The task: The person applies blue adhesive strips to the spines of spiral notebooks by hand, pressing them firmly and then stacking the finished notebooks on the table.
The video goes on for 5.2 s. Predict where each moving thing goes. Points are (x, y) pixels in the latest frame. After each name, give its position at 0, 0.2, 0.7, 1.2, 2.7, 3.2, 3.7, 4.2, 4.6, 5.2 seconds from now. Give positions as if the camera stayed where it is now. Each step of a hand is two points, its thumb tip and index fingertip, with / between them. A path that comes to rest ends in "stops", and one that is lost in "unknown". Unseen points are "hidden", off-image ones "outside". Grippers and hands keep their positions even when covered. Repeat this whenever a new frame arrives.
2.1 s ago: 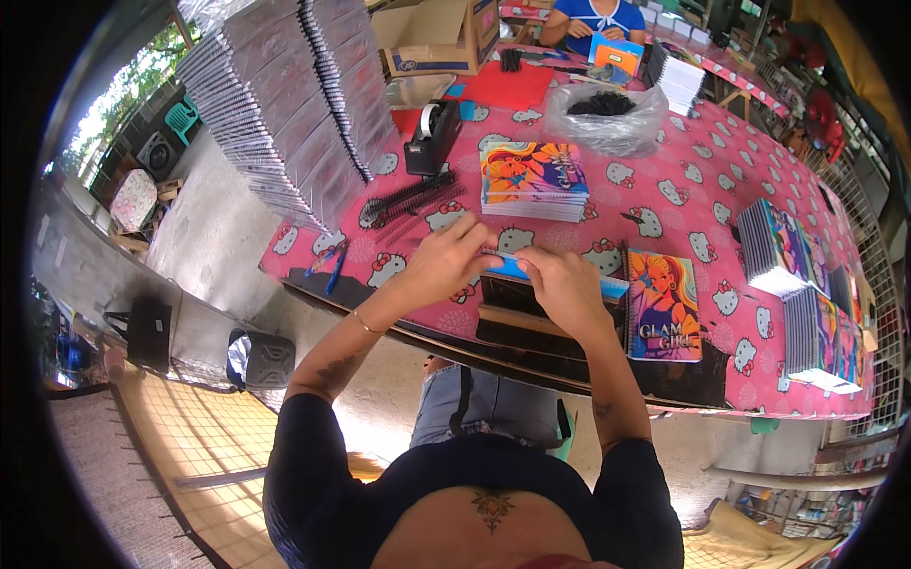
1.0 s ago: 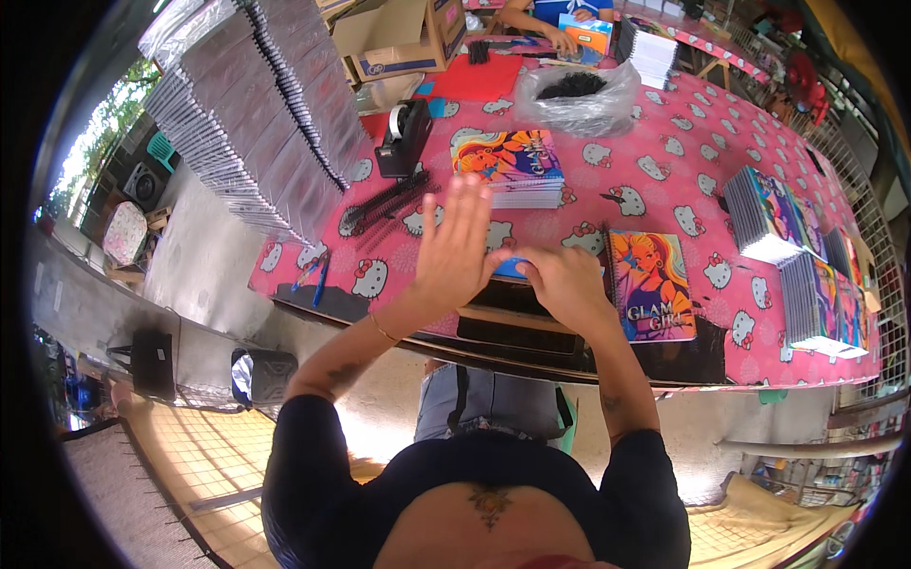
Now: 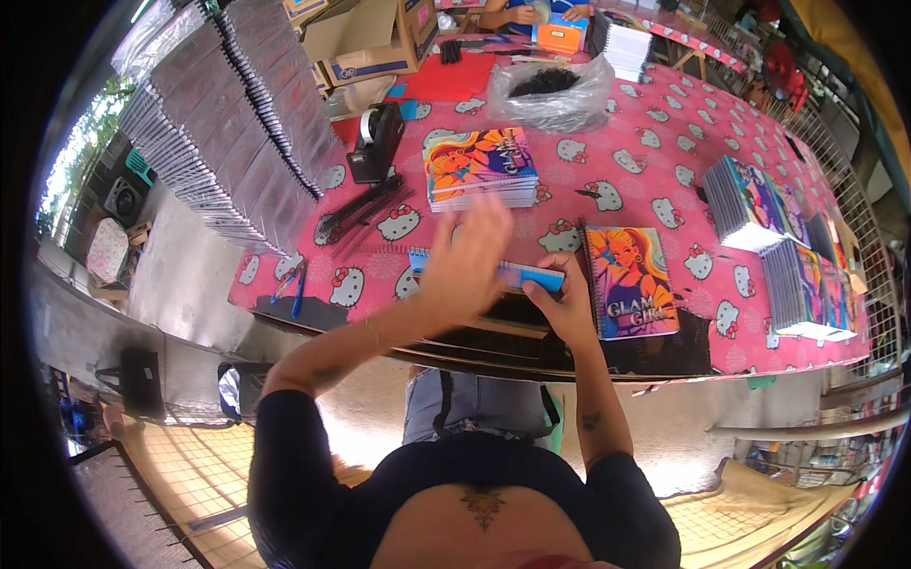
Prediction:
Glam Girl notebook: (498, 273) (503, 273) (473, 265) (481, 268) (629, 280) (643, 281) (634, 281) stops
Glam Girl notebook: (478, 161) (478, 161) (478, 161) (478, 161) (481, 157) (486, 168) (556, 253) (501, 273) (503, 271) (516, 270)
black spiral coil: (417, 253) (450, 256) (467, 253) (480, 258) hidden hidden hidden hidden hidden hidden
black spiral coil: hidden hidden hidden hidden hidden hidden hidden hidden (367, 215) (386, 276)
left hand: (513, 304)/(505, 244) (520, 283)/(504, 220) (541, 299)/(534, 233) (534, 288)/(533, 260) (468, 192)/(476, 179) (455, 182)/(469, 164) (504, 230)/(532, 205) (457, 264)/(457, 227) (396, 202)/(390, 190) (421, 261)/(422, 249)
right hand: (522, 291)/(533, 269) (528, 290)/(523, 272) (527, 290)/(522, 281) (537, 286)/(533, 268) (659, 279)/(679, 259) (583, 276)/(606, 237) (563, 287)/(572, 268) (527, 292)/(551, 252) (536, 286)/(551, 256) (455, 265)/(457, 252)

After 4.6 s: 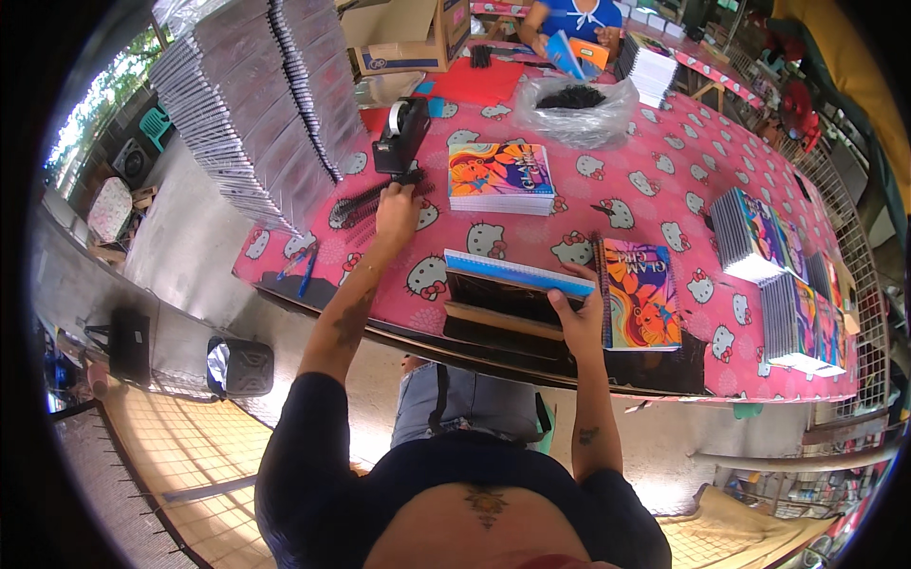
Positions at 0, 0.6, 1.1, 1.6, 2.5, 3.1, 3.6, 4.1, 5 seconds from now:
black spiral coil: (387, 203) (407, 263) (405, 260) (405, 259) (427, 253) (439, 249) (445, 248) (458, 251) (453, 259)
left hand: (418, 194)/(414, 183) (443, 254)/(445, 242) (448, 250)/(441, 255) (451, 256)/(446, 252) (490, 283)/(462, 227) (499, 307)/(492, 247) (514, 322)/(518, 266) (528, 297)/(530, 238) (527, 303)/(514, 271)
right hand: (549, 292)/(566, 266) (476, 261)/(479, 249) (475, 257)/(482, 252) (474, 256)/(478, 249) (500, 267)/(498, 254) (523, 281)/(518, 261) (544, 283)/(557, 234) (545, 288)/(568, 259) (548, 289)/(552, 279)

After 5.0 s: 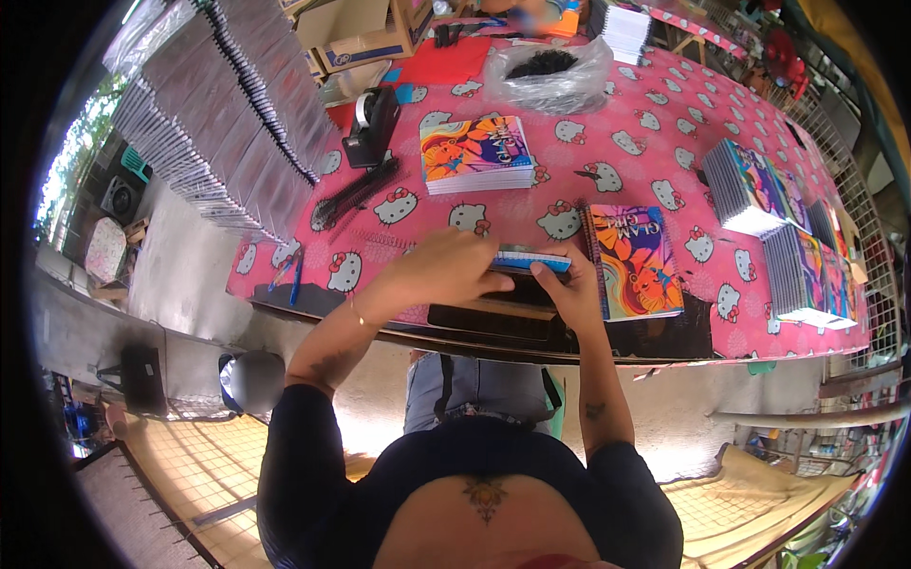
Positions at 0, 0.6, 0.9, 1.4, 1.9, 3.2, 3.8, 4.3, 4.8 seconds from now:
Glam Girl notebook: (505, 262) (491, 258) (489, 259) (473, 255) (476, 253) (632, 260) stops
Glam Girl notebook: (475, 147) (475, 147) (475, 147) (475, 147) (475, 147) (478, 136) (534, 254) (502, 259) (501, 258)
black spiral coil: (430, 249) (442, 241) (444, 242) (452, 241) (468, 243) (592, 263) stops
left hand: (510, 286)/(494, 254) (515, 300)/(498, 241) (526, 284)/(511, 218) (535, 304)/(532, 242) (530, 271)/(529, 233) (440, 150)/(447, 138) (482, 226)/(505, 207) (408, 218)/(404, 205) (408, 188)/(402, 179)
right hand: (533, 267)/(536, 256) (526, 269)/(527, 255) (531, 273)/(528, 259) (526, 276)/(521, 255) (548, 268)/(544, 251) (601, 312)/(632, 267) (532, 287)/(541, 269) (533, 275)/(550, 243) (455, 257)/(457, 229)

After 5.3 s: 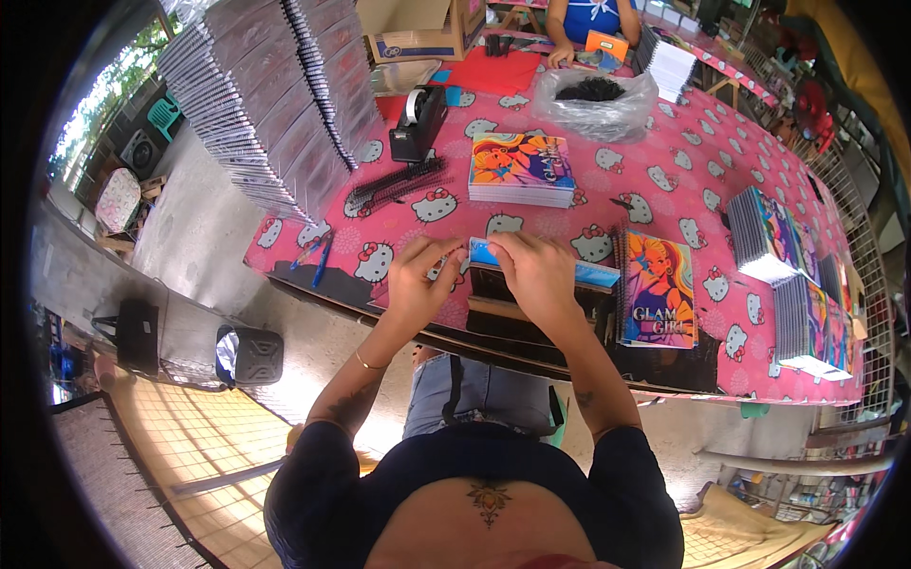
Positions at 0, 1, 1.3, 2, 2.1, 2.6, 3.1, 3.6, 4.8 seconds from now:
black spiral coil: (421, 255) (437, 250) (433, 254) (420, 240) (427, 243) (432, 243) (442, 241) (453, 244) (478, 249)
left hand: (457, 253)/(459, 239) (503, 305)/(482, 246) (491, 280)/(473, 230) (470, 253)/(470, 236) (477, 253)/(477, 230) (482, 259)/(474, 214) (504, 279)/(477, 222) (515, 271)/(500, 212) (516, 263)/(516, 247)
right hand: (493, 250)/(498, 244) (515, 258)/(511, 247) (523, 266)/(521, 252) (524, 262)/(523, 248) (524, 262)/(523, 249) (523, 264)/(522, 249) (527, 264)/(524, 246) (550, 273)/(545, 254) (541, 271)/(539, 258)

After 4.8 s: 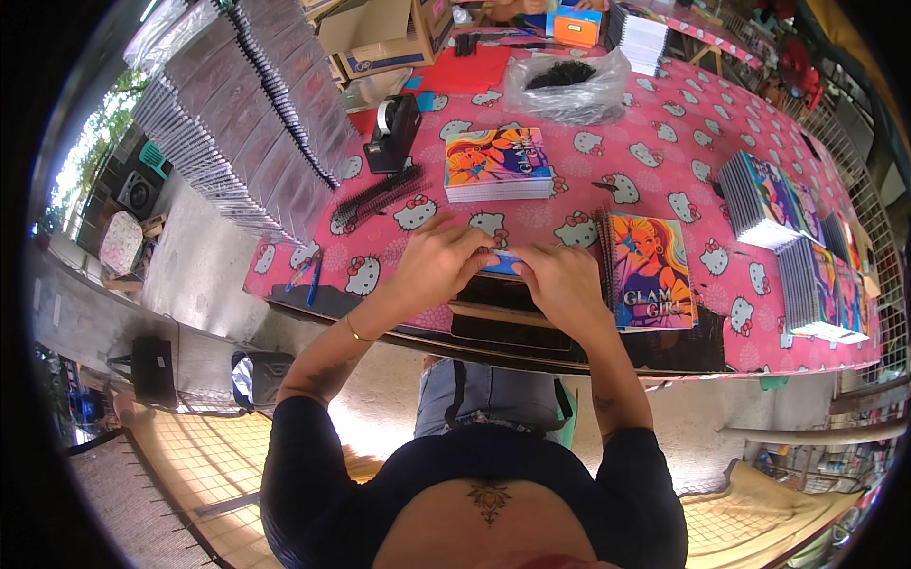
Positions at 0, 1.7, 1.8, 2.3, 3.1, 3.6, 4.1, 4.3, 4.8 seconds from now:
Glam Girl notebook: (512, 263) (509, 263) (503, 262) (496, 256) (494, 256) (545, 231) (648, 276) stops
Glam Girl notebook: (497, 155) (497, 155) (497, 155) (497, 155) (497, 155) (497, 155) (497, 155) (495, 154) (551, 239)
black spiral coil: (453, 252) (464, 246) (472, 243) (480, 243) (494, 248) (506, 204) hidden hidden hidden
left hand: (493, 260)/(490, 245) (525, 305)/(507, 242) (533, 301)/(519, 237) (550, 293)/(540, 223) (545, 272)/(542, 256) (530, 249)/(531, 226) (482, 193)/(492, 177) (474, 188)/(485, 174) (504, 200)/(523, 184)
right hand: (519, 266)/(516, 253) (532, 275)/(537, 261) (533, 277)/(536, 263) (542, 282)/(534, 267) (568, 277)/(564, 262) (554, 303)/(590, 261) (676, 267)/(696, 244) (638, 255)/(659, 221) (577, 276)/(589, 252)

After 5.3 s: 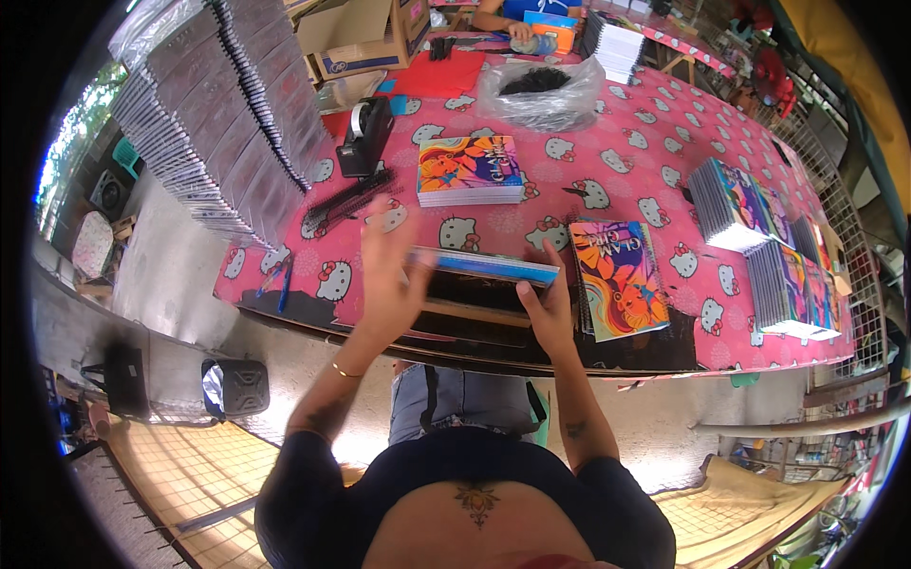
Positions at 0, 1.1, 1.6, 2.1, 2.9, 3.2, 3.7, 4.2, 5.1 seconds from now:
Glam Girl notebook: (485, 266) (479, 264) (478, 264) (478, 267) (488, 265) (485, 265) (491, 266) (476, 264) (470, 255)
black spiral coil: hidden (354, 216) (370, 270) (372, 263) (419, 247) (421, 247) (437, 252) (432, 253) (454, 244)
left hand: (431, 261)/(426, 229) (387, 213)/(388, 197) (405, 258)/(403, 248) (423, 261)/(418, 229) (465, 310)/(449, 251) (469, 293)/(450, 231) (486, 292)/(477, 233) (491, 326)/(499, 273) (511, 305)/(515, 241)
right hand: (516, 284)/(536, 245) (439, 250)/(437, 242) (438, 249)/(438, 243) (451, 257)/(444, 246) (495, 265)/(480, 245) (493, 260)/(480, 241) (525, 274)/(547, 226) (512, 275)/(527, 250) (509, 279)/(506, 263)

